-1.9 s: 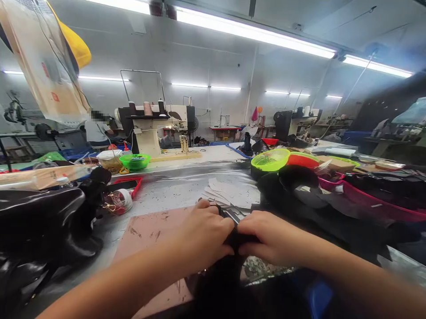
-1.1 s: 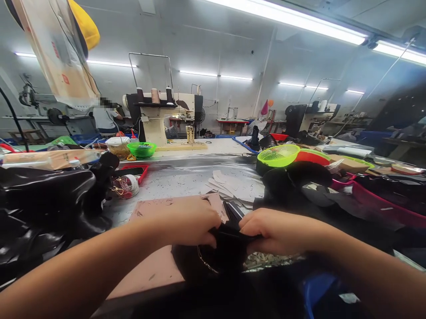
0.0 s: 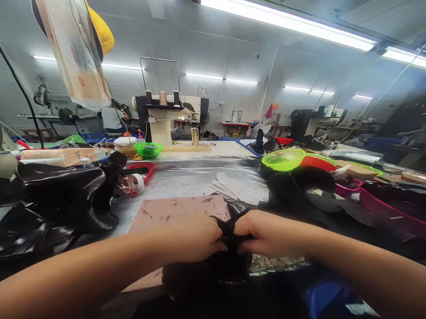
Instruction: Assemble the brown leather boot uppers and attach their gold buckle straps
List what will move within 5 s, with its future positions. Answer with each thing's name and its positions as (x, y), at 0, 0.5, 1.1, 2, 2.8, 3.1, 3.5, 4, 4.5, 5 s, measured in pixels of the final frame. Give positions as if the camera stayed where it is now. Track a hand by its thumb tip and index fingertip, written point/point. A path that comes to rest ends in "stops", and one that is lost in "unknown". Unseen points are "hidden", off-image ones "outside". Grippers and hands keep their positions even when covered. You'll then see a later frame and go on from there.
dark brown leather boot upper with gold buckle strap: (220, 261) (223, 270) (216, 281) (216, 267) (217, 262) (222, 261) (224, 258) (221, 249) (209, 244) (214, 211)
left hand: (224, 247)/(212, 249) (221, 265)/(214, 274) (223, 265)/(224, 264) (213, 250)/(205, 255) (205, 225)/(191, 230) (208, 234)/(199, 231) (216, 229)/(200, 226) (205, 237)/(198, 217) (208, 222)/(200, 233) (194, 181)/(196, 185)
right hand: (241, 252)/(246, 255) (250, 263)/(251, 267) (248, 281)/(242, 268) (239, 253)/(238, 256) (238, 240)/(242, 244) (243, 243)/(250, 250) (249, 236)/(245, 237) (235, 243)/(240, 246) (235, 210)/(237, 211) (205, 265)/(209, 252)

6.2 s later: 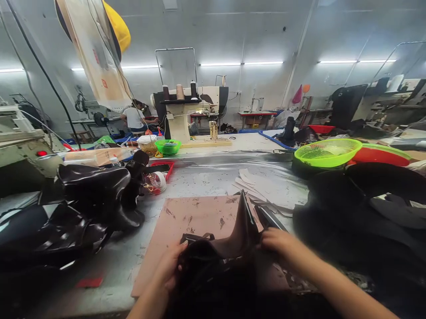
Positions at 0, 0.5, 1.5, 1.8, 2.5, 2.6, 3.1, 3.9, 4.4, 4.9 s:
dark brown leather boot upper with gold buckle strap: (223, 257) (228, 246) (215, 242) (206, 236) (206, 240) (205, 238) (207, 241) (209, 239) stops
left hand: (194, 243)/(193, 242) (191, 244)/(192, 241) (188, 262)/(192, 255) (179, 258)/(186, 251) (176, 252)/(182, 245) (174, 249)/(181, 243) (174, 248)/(179, 244) (174, 249)/(184, 242) (173, 250)/(183, 243) (177, 256)/(184, 249)
right hand: (263, 250)/(259, 257) (243, 211)/(249, 219) (228, 258)/(223, 252) (234, 222)/(235, 225) (227, 242)/(223, 249) (232, 242)/(230, 251) (230, 240)/(224, 246) (233, 245)/(228, 246) (236, 248)/(235, 253) (232, 255)/(240, 255)

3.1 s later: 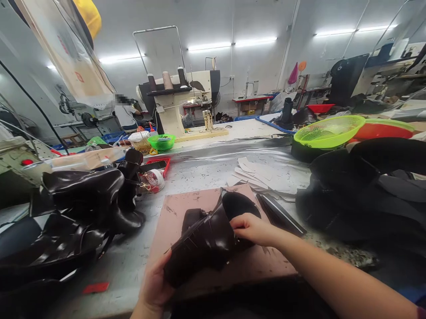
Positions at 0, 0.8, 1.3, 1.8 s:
left hand: (176, 248)/(181, 243) (176, 248)/(186, 240) (176, 249)/(185, 242) (181, 255)/(187, 247)
right hand: (233, 234)/(228, 240) (236, 239)/(232, 240) (240, 242)/(239, 248) (236, 249)/(245, 248)

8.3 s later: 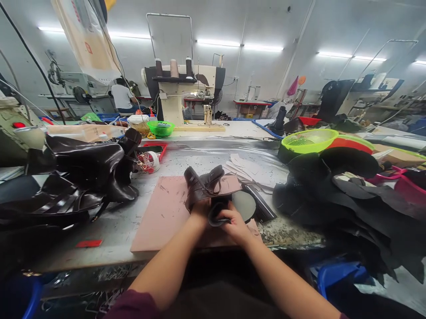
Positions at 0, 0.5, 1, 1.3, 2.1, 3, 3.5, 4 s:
dark brown leather boot upper with gold buckle strap: (212, 197) (205, 196) (202, 198) (203, 197) (204, 197) (202, 189) (212, 199) (213, 199)
right hand: (216, 226)/(210, 227) (200, 227)/(199, 209) (216, 250)/(214, 211) (231, 215)/(234, 218) (229, 211)/(234, 215) (210, 194)/(200, 192) (223, 206)/(220, 193) (223, 208)/(219, 192)

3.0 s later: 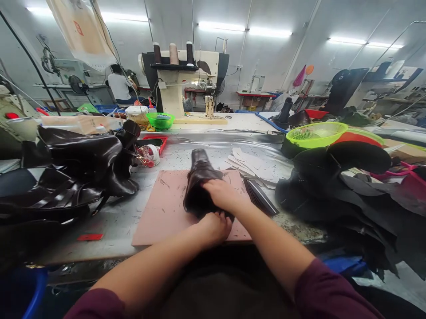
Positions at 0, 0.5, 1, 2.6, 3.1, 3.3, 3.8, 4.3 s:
dark brown leather boot upper with gold buckle strap: (203, 184) (213, 194) (214, 194) (209, 194) (205, 194) (206, 193) stops
left hand: (223, 224)/(224, 222) (210, 251)/(212, 229) (217, 252)/(221, 227) (230, 233)/(239, 214) (199, 219)/(208, 206) (201, 217)/(207, 203) (203, 217)/(204, 202) (206, 237)/(203, 206)
right hand: (211, 190)/(201, 187) (224, 201)/(221, 188) (224, 203)/(220, 187) unknown

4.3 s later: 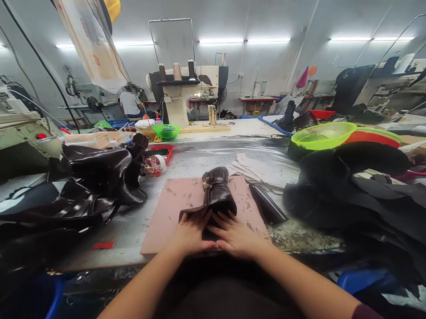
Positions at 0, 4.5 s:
dark brown leather boot upper with gold buckle strap: (214, 200) (247, 141)
left hand: (213, 245)/(209, 213) (127, 191)/(115, 180)
right hand: (216, 244)/(208, 226) (223, 164)/(219, 164)

